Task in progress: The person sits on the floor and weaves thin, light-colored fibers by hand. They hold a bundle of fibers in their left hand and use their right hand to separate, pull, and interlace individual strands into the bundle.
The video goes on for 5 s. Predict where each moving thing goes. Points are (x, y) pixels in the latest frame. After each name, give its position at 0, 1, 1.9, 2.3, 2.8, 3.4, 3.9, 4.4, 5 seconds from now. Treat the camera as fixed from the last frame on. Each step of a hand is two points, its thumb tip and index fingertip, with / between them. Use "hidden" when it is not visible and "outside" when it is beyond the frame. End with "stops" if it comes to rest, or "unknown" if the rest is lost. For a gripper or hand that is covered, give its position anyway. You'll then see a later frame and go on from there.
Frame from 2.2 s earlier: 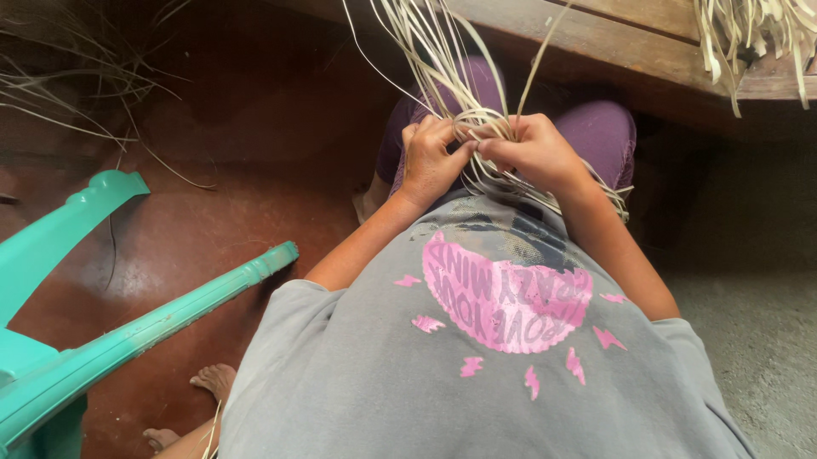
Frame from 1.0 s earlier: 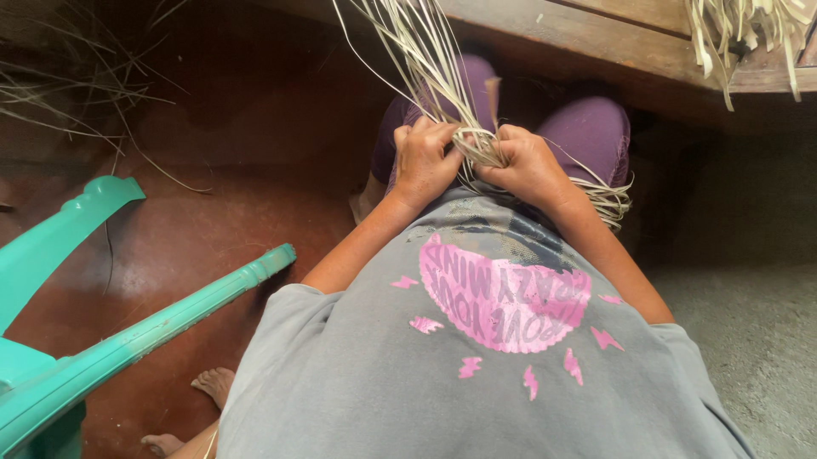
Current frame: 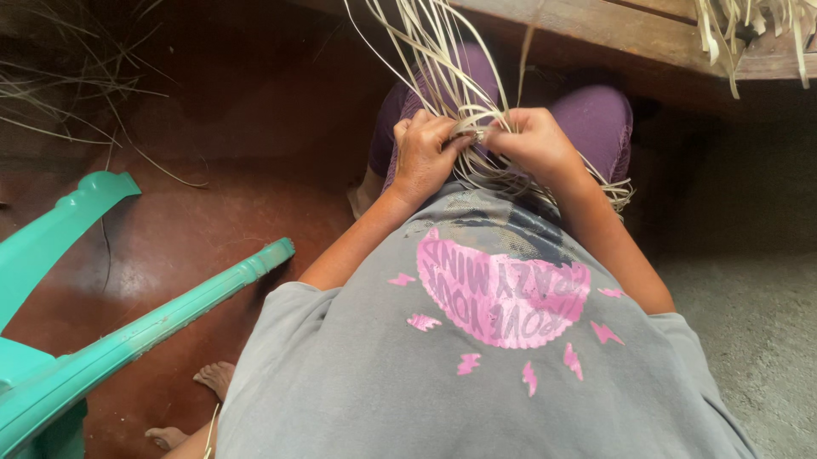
bundle of pale weaving fibers: (471, 128) (472, 112) (490, 95) (455, 140) (478, 80) (470, 76) (468, 80) (468, 88) (467, 92)
left hand: (475, 142)/(465, 139) (469, 105)/(462, 98) (331, 36)/(327, 62) outside outside (458, 73)/(456, 66) (470, 70)/(463, 71) (470, 77)/(466, 80) (473, 92)/(478, 87)
right hand: (483, 146)/(488, 145) (469, 166)/(492, 96) (528, 99)/(526, 98) (497, 131)/(480, 124) (507, 91)/(505, 78) (500, 89)/(495, 72) (602, 142)/(598, 140) (606, 216)/(593, 176) (483, 65)/(478, 49)

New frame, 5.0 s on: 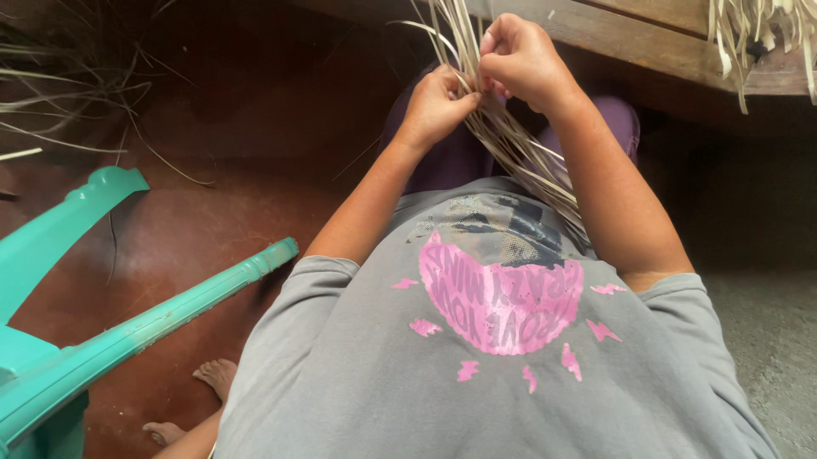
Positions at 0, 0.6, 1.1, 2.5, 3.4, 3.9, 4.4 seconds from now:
bundle of pale weaving fibers: (475, 97) (472, 95) (473, 95) (476, 112) (494, 116) (466, 147) (482, 125)
left hand: (480, 97)/(486, 92) (481, 106)/(481, 101) (480, 108)/(476, 109) (483, 89)/(474, 98) unknown
right hand: (491, 71)/(487, 55) (474, 72)/(487, 65) (465, 64)/(487, 60) (492, 134)/(489, 134) (479, 129)/(496, 155) (457, 177)/(484, 182) (470, 144)/(499, 159)

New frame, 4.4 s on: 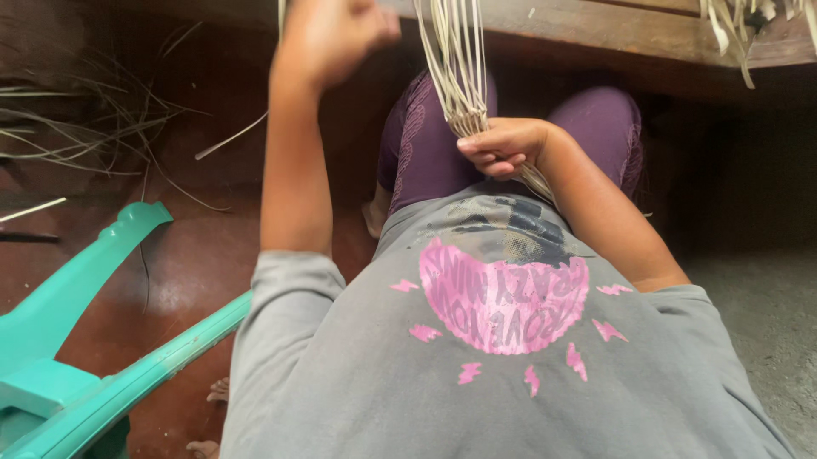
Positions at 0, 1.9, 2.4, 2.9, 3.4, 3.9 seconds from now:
single pale fiber strip: hidden hidden (585, 44) (612, 76) (556, 121) (578, 141)

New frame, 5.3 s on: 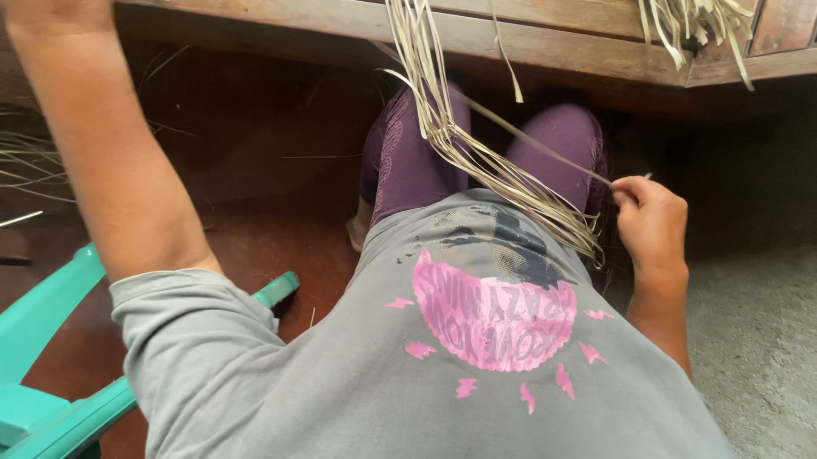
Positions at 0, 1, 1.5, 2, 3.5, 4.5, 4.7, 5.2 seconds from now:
single pale fiber strip: (523, 136) (399, 123) (406, 144) (404, 150) (486, 182) (476, 172) (454, 182) (441, 179)
right hand: (618, 196)/(612, 189) (510, 239)/(513, 246) (555, 287)/(543, 283) (571, 280)/(549, 271) (500, 195)/(489, 182) (491, 170)/(488, 174) (456, 182)/(459, 180) (441, 174)/(441, 178)

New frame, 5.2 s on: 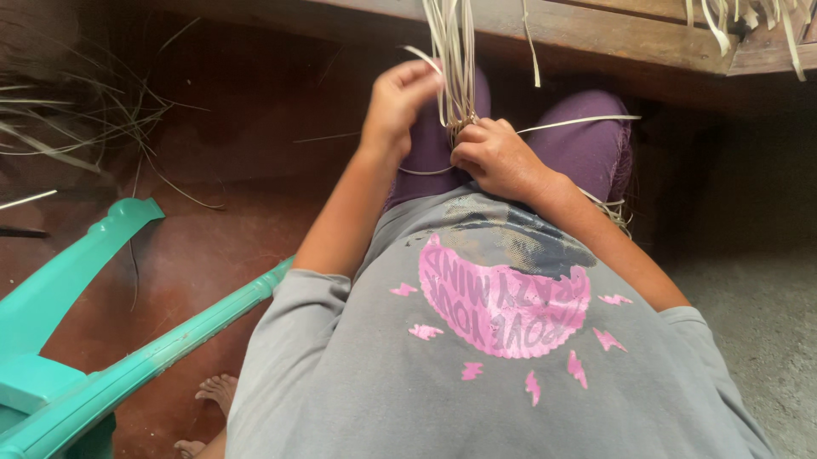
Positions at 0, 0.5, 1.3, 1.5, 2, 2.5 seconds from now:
single pale fiber strip: (456, 166) (459, 164) (461, 168) (464, 157) (460, 149) (441, 160)
left hand: (444, 80)/(442, 64) (404, 9)/(388, 16) (454, 113)/(437, 114) (454, 113)/(423, 110) (449, 147)/(443, 131) (420, 141)/(479, 153)
right hand: (456, 160)/(456, 165) (463, 156)/(464, 164) (463, 162)/(463, 169) (470, 152)/(470, 157) (467, 146)/(471, 150) (441, 208)/(451, 205)

